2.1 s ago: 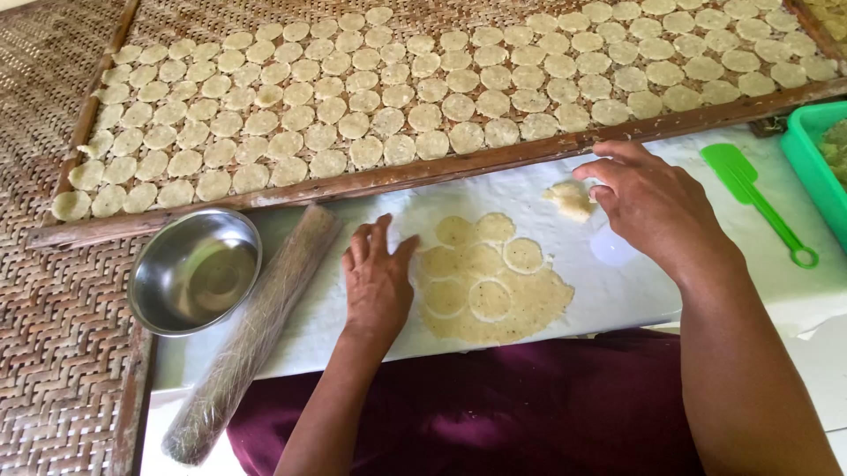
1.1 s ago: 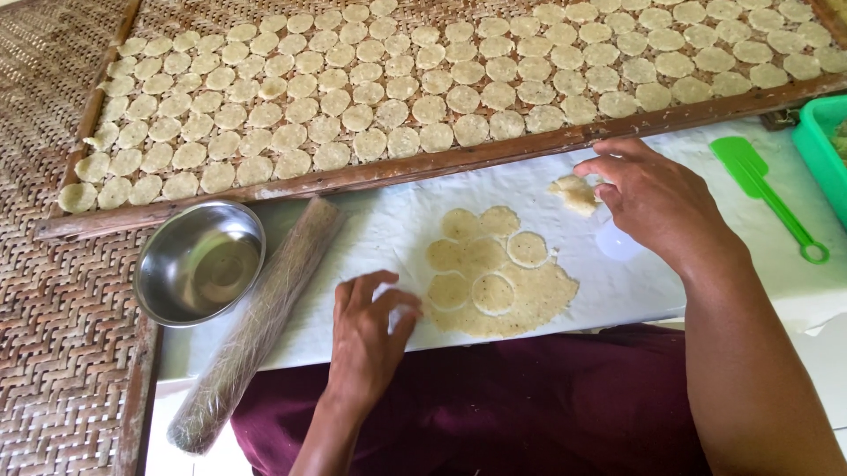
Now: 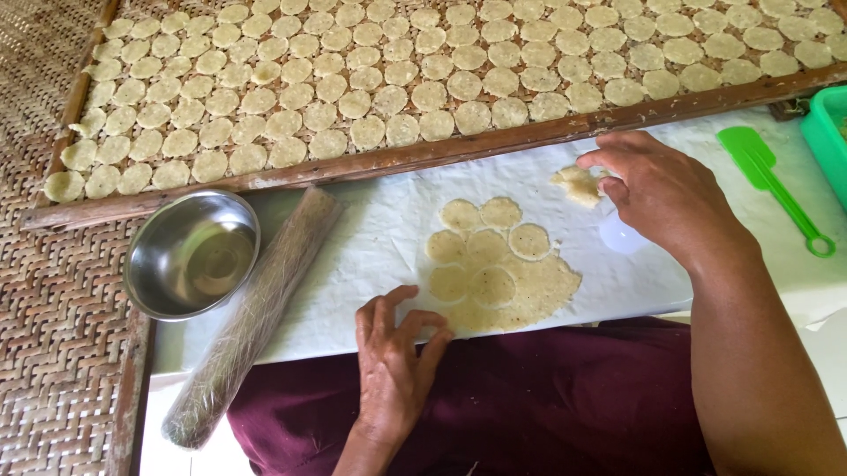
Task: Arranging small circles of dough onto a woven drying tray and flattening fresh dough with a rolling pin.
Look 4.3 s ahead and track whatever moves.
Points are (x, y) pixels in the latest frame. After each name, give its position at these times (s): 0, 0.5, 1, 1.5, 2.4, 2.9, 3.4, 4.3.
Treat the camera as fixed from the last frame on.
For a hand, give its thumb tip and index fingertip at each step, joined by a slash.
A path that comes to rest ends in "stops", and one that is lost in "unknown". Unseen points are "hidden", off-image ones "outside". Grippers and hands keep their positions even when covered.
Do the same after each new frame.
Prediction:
large dough offcut: (543, 288) (543, 288) (563, 274) (554, 272) (543, 291) (559, 274) (549, 282) (544, 287)
left hand: (445, 337)/(437, 323) (458, 315)/(445, 305) (436, 313)/(432, 272) (379, 312)/(369, 267) (386, 305)/(387, 275) (387, 302)/(390, 274) (391, 304)/(393, 274) (393, 303)/(397, 276)
right hand: (601, 187)/(584, 170) (574, 197)/(544, 197) (478, 323)/(465, 304) (484, 324)/(484, 315) (570, 339)/(555, 320) (618, 270)/(594, 246) (567, 278)/(542, 265) (559, 267)/(521, 259)

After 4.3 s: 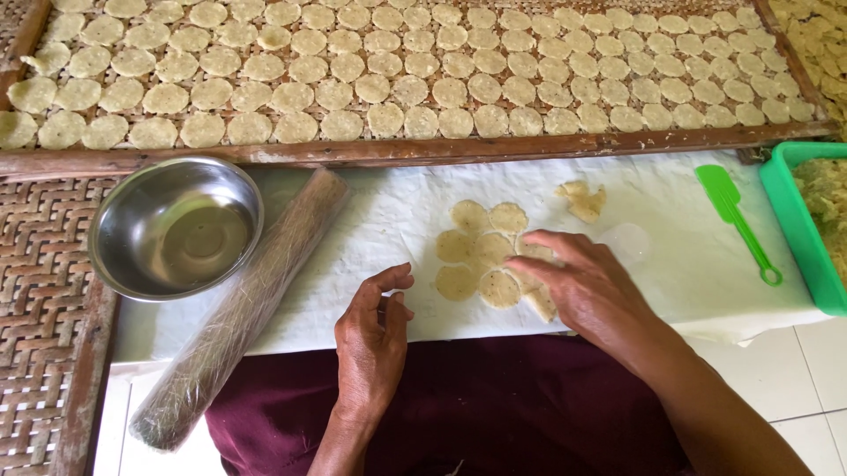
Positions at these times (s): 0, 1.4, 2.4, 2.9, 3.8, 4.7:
large dough offcut: (539, 299) (537, 298) (567, 293) (555, 290) stops
left hand: (396, 300)/(403, 272) (408, 311)/(418, 280) (405, 311)/(415, 287) (336, 287)/(328, 242) (329, 284)/(302, 246) (331, 285)/(305, 246)
right hand: (556, 281)/(521, 269) (557, 288)/(518, 274) (599, 292)/(607, 284) (589, 290)/(554, 290) (560, 243)/(520, 239) (539, 229)/(493, 221)

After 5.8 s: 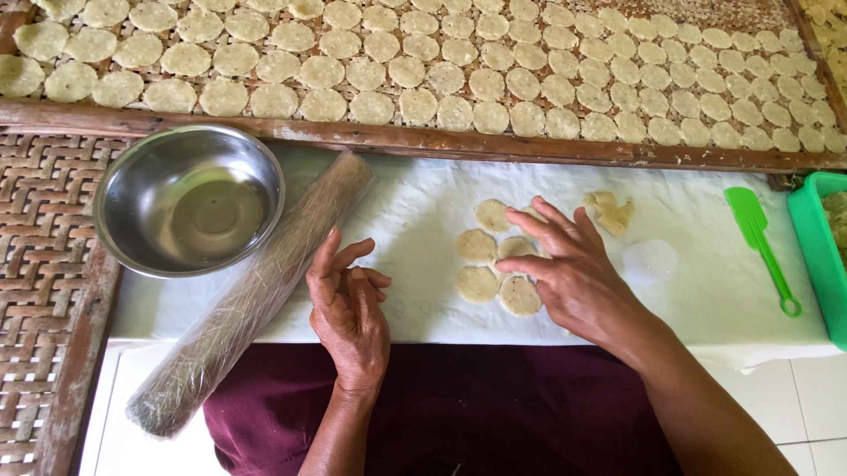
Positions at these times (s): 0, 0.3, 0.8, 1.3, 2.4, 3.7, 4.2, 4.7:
tiny dough scrap: (499, 268) (499, 269) (613, 217) (625, 193) hidden hidden hidden hidden
left hand: (354, 277)/(334, 232) (353, 277)/(333, 232) (355, 276)/(334, 231) (357, 271)/(351, 236) (358, 273)/(352, 237) (360, 270)/(370, 246) stops
right hand: (539, 283)/(500, 273) (542, 285)/(509, 279) (615, 222)/(612, 217) (648, 206)/(631, 184) (587, 296)/(581, 281) (595, 243)/(594, 223) (553, 269)/(556, 240) (577, 255)/(559, 230)

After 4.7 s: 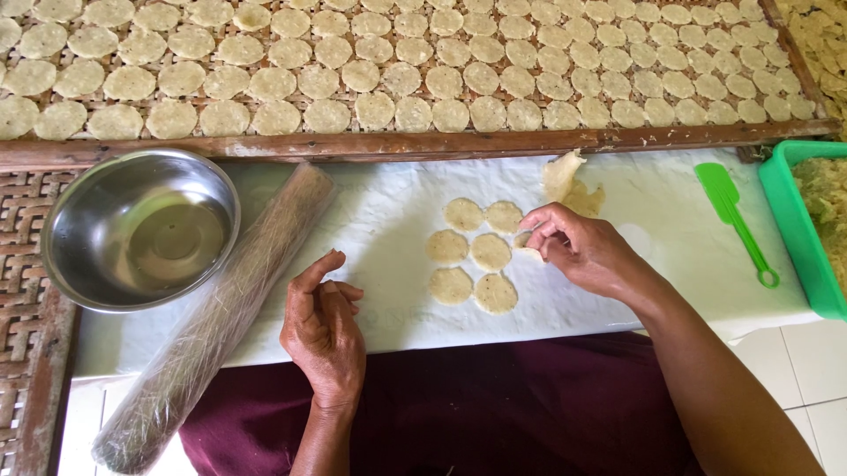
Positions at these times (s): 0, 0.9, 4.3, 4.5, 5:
small dough circle: (528, 249) (543, 237) (441, 3) stops
left hand: (325, 288)/(334, 262) (331, 294)/(335, 263) (365, 312)/(354, 291) (357, 297)/(345, 264) (364, 308)/(351, 262)
right hand: (548, 249)/(529, 226) (551, 237)/(541, 210) (482, 9)/outside (517, 103)/(505, 67) (525, 280)/(520, 253)

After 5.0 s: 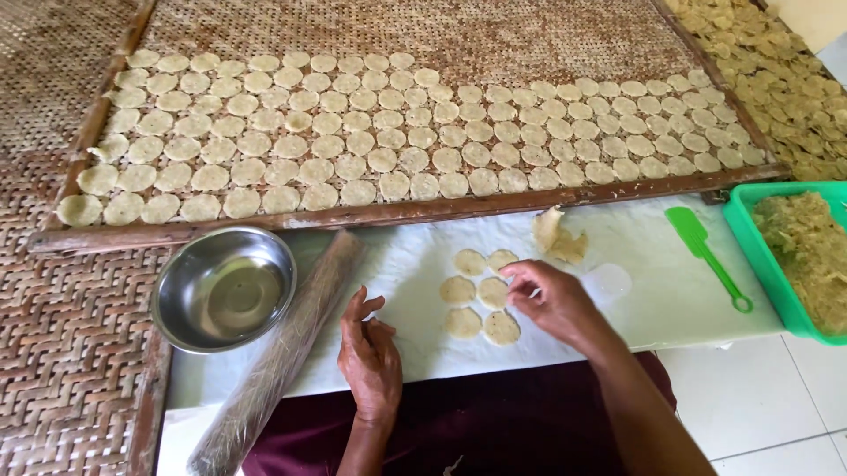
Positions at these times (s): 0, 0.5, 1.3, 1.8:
right hand: (509, 298)/(503, 276) (484, 309)/(480, 283) (480, 308)/(470, 278) (503, 286)/(494, 257)

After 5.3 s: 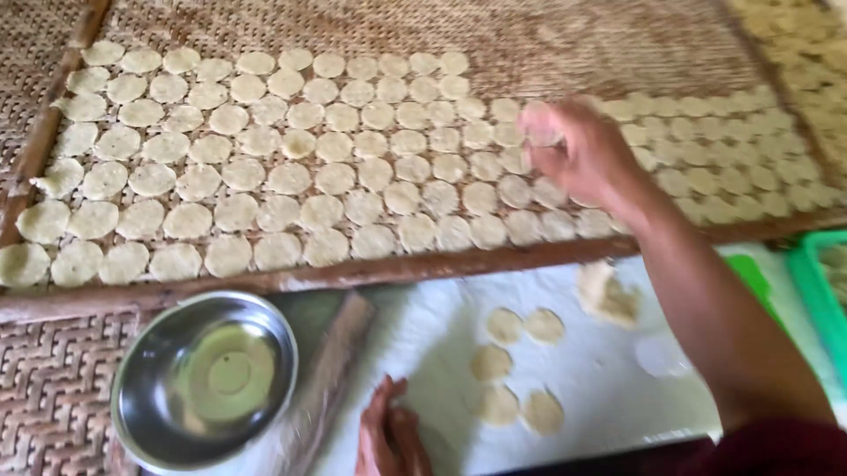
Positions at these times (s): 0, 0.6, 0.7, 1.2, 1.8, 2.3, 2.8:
small dough circle: (544, 327) (559, 340) (559, 343) (554, 340) (553, 339) (552, 334) (561, 344)
left hand: (393, 411)/(381, 386) (405, 414)/(397, 374) (406, 413)/(397, 372) (406, 414)/(399, 372) (406, 414)/(399, 372) (406, 416)/(399, 373) (407, 415)/(405, 377)
right hand: (531, 152)/(520, 122) (553, 351)/(554, 329) (547, 352)/(550, 330) (551, 336)/(540, 312) (553, 341)/(538, 309) (547, 334)/(536, 303) (572, 347)/(563, 323)

